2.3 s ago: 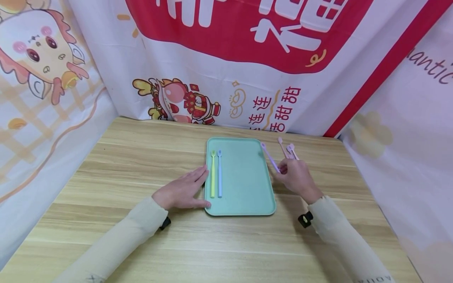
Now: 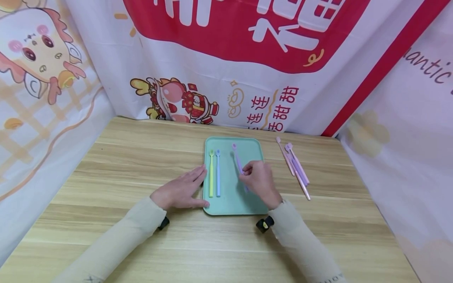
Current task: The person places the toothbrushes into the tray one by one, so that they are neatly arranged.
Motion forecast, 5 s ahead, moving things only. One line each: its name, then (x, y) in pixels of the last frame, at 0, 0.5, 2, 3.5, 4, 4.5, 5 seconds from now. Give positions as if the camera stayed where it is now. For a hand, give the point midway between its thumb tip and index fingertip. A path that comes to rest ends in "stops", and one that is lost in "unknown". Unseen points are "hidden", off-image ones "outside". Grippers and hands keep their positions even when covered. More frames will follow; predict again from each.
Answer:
purple toothbrush: (240, 167) (231, 169) (225, 172) stops
right hand: (238, 174) (230, 176) (222, 178) (221, 179) (221, 180) (220, 179) (226, 174)

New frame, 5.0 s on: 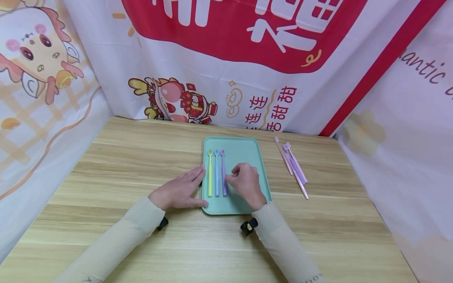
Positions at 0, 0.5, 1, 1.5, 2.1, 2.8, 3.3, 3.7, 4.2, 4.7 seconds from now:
right hand: (225, 174) (242, 170) (265, 174) (284, 180) (296, 178) stops

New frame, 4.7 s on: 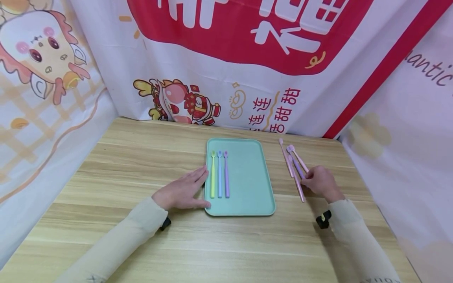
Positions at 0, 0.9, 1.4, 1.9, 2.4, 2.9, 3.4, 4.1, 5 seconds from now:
purple toothbrush: (298, 167) (297, 164) (292, 165) (286, 166) (279, 167) (270, 167) (263, 169) (251, 170) (237, 172)
right hand: (298, 182) (298, 178) (294, 179) (288, 181) (283, 182) (273, 183) (268, 185) (252, 186) (237, 187)

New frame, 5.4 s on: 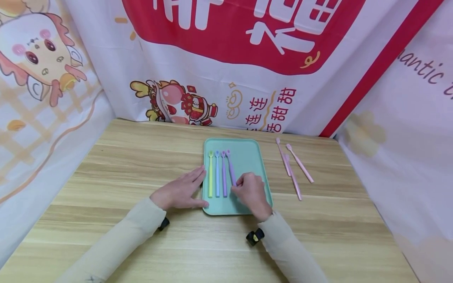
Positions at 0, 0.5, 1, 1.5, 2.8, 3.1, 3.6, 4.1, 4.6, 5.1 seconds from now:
right hand: (231, 187) (230, 189) (228, 189) (227, 189) (228, 189) (228, 187) (221, 188) stops

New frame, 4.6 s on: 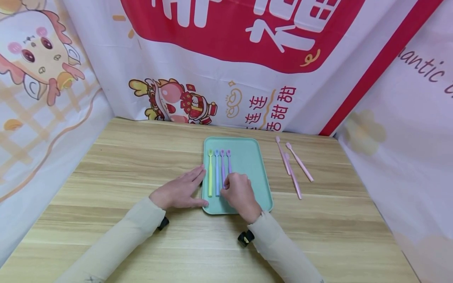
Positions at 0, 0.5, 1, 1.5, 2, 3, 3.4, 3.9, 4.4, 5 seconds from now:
right hand: (220, 188) (220, 188) (220, 188) (220, 188) (238, 177) (296, 166) (303, 164) (303, 169) (302, 173) (300, 174)

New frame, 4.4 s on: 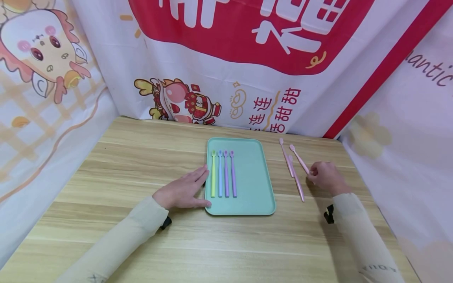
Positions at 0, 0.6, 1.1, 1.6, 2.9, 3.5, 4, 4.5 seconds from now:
light pink toothbrush: (304, 164) (304, 164) (304, 164) (305, 164) (291, 164) (277, 163) (267, 165) (259, 168)
right hand: (305, 175) (304, 176) (305, 176) (306, 177) (293, 175) (281, 178) (270, 180) (259, 182)

